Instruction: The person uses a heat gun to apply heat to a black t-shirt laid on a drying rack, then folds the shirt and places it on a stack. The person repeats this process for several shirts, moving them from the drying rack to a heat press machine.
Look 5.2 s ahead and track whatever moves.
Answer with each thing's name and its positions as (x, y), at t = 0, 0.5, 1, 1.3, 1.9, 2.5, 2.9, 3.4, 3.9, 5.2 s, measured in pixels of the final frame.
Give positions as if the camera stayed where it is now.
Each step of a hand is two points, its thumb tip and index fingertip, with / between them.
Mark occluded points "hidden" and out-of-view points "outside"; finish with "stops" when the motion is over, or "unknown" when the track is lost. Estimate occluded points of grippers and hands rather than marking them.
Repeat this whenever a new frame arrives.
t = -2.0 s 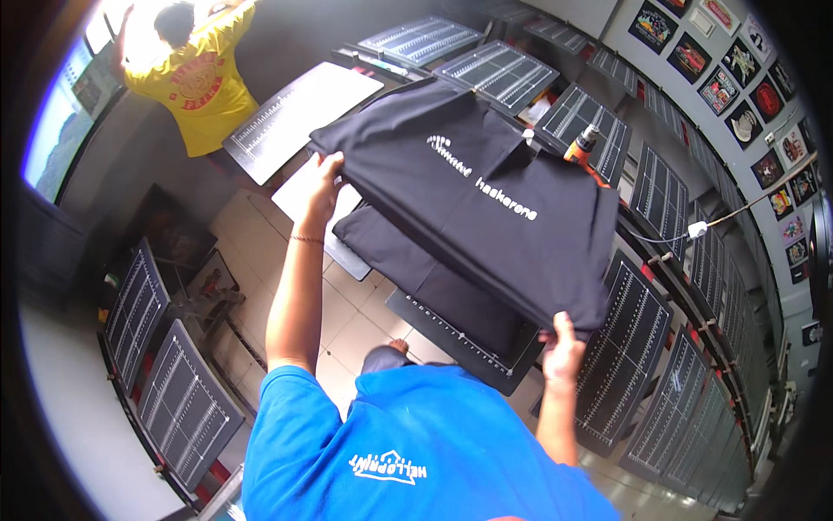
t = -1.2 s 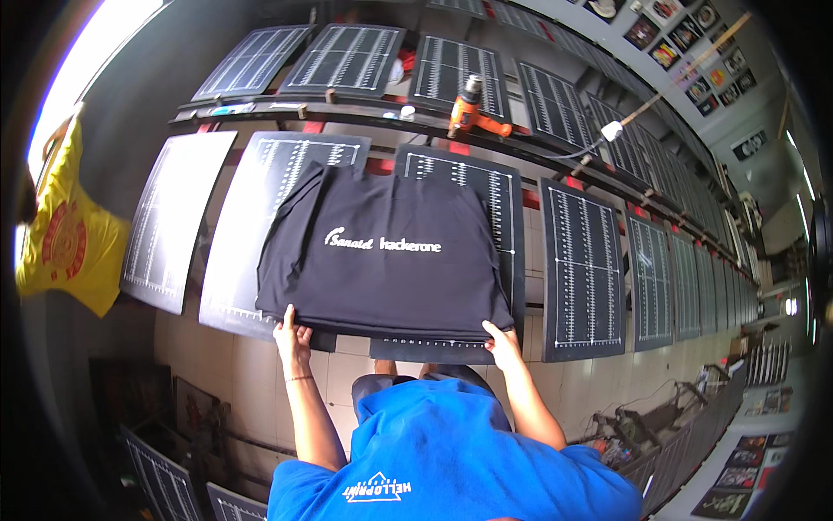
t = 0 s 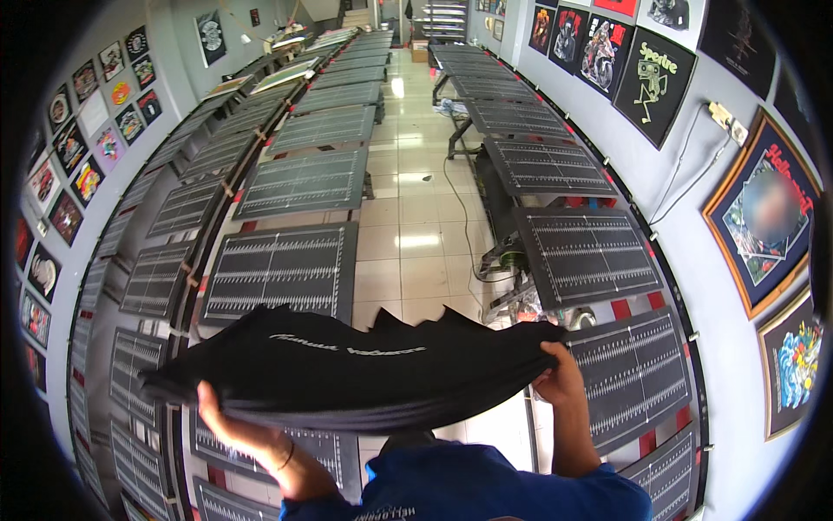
stack of black printed t-shirts: (364, 371) (375, 150) (389, 78) (408, 53) (405, 39) (409, 31) (406, 27) (408, 26) (405, 21) (394, 16)
left hand: (198, 384)/(209, 361) (344, 102)/(354, 98) (356, 57)/(353, 60) (376, 44)/(375, 46) (375, 41)/(375, 43) (391, 29)/(391, 29) (388, 28)/(389, 29) (399, 26)/(400, 27) (404, 20)/(404, 21) (382, 17)/(382, 18)
right hand: (545, 346)/(539, 341) (478, 212)/(473, 215) (449, 95)/(446, 96) (468, 60)/(466, 63) (436, 34)/(438, 35) (432, 31)/(434, 32) (423, 24)/(425, 25) (419, 24)/(420, 24) (410, 19)/(410, 19) (405, 14)/(404, 14)

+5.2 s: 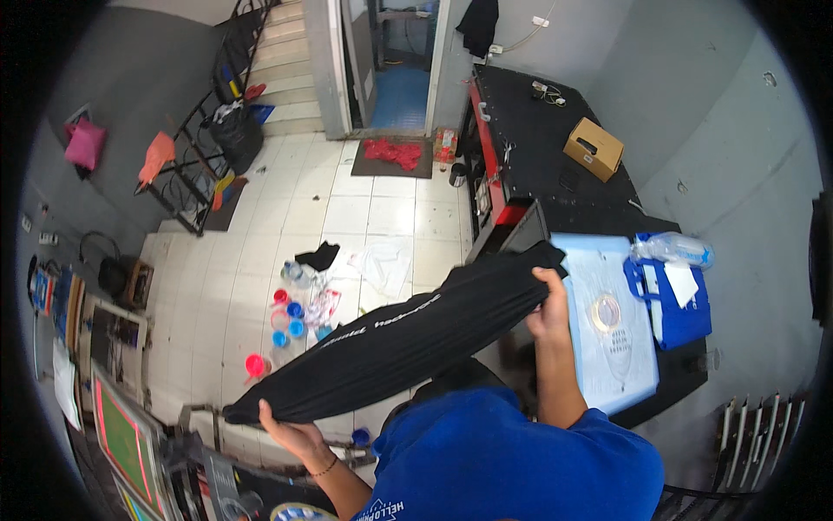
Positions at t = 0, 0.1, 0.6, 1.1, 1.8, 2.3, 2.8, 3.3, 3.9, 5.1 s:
stack of black printed t-shirts: (404, 339) (386, 284) (313, 130) (231, 106) (112, 187) (60, 271) (51, 357) hidden hidden (59, 388)
left hand: (260, 402)/(269, 381) (247, 334)/(260, 320) (241, 173)/(244, 175) (196, 137)/(198, 136) (99, 221)/(100, 231) (49, 312)/(51, 312) unknown
right hand: (534, 268)/(530, 265) (497, 218)/(499, 218) (390, 80)/(388, 80) (287, 53)/(286, 57) (112, 158)/(112, 166) (69, 228)/(69, 240) (46, 324)/(46, 330) unknown

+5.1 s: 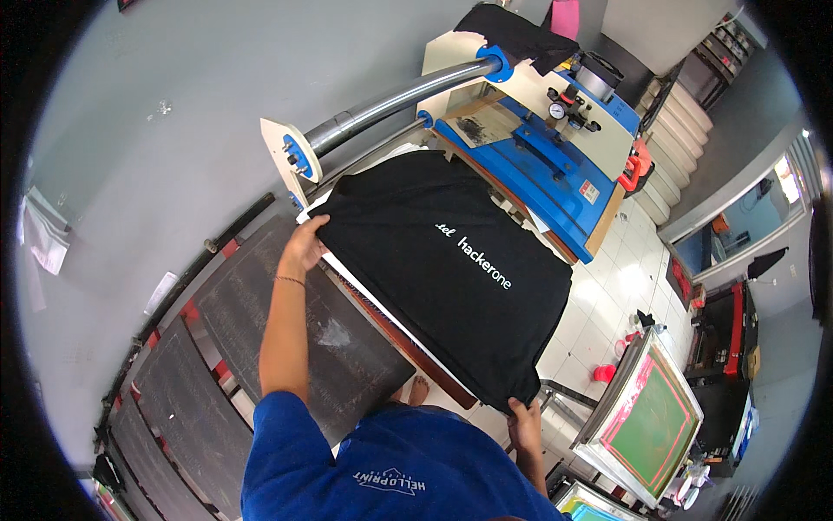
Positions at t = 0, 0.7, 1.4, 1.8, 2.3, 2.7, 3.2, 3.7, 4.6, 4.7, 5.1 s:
left hand: (326, 215)/(335, 216) (310, 215)/(290, 201) (390, 193)/(384, 177) (440, 214)/(449, 191) (415, 157)/(399, 152) (447, 243)/(442, 242) (420, 179)/(409, 170) (436, 188)/(429, 176) (393, 139)/(390, 138) (400, 143)/(398, 146) (421, 230)/(428, 208)
right hand: (511, 399)/(515, 381) (494, 384)/(515, 371) (501, 379)/(520, 376) (498, 380)/(517, 374) (515, 365)/(545, 356) (485, 286)/(480, 280) (458, 270)/(471, 260) (465, 275)/(472, 273) (448, 212)/(459, 210) (435, 180)/(445, 154) (475, 289)/(487, 267)

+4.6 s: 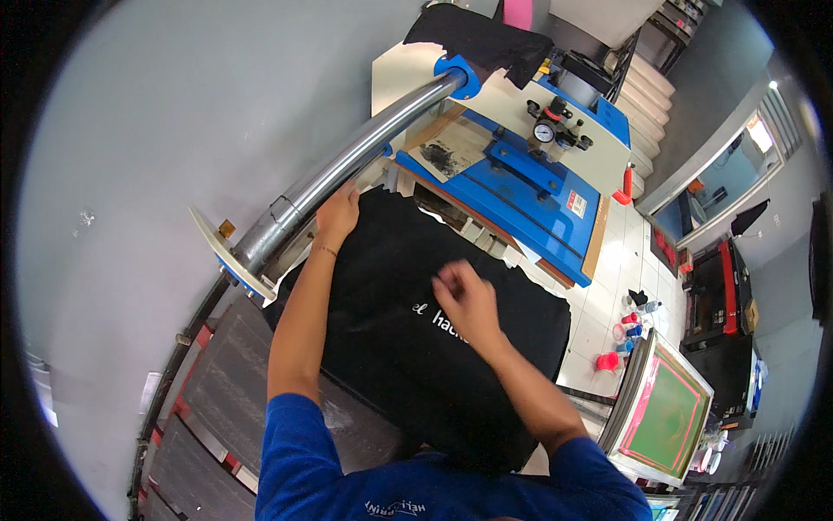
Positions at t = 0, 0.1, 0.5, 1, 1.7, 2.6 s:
left hand: (356, 189)/(351, 185) (365, 195)/(363, 196) (408, 305)/(412, 278) (456, 391)/(459, 357) (410, 313)/(389, 285) (386, 272)/(349, 269)
right hand: (436, 283)/(448, 278) (415, 249)/(422, 215) (477, 354)/(487, 329) (468, 459)/(493, 434) (528, 464)/(536, 452) (608, 363)/(601, 355)

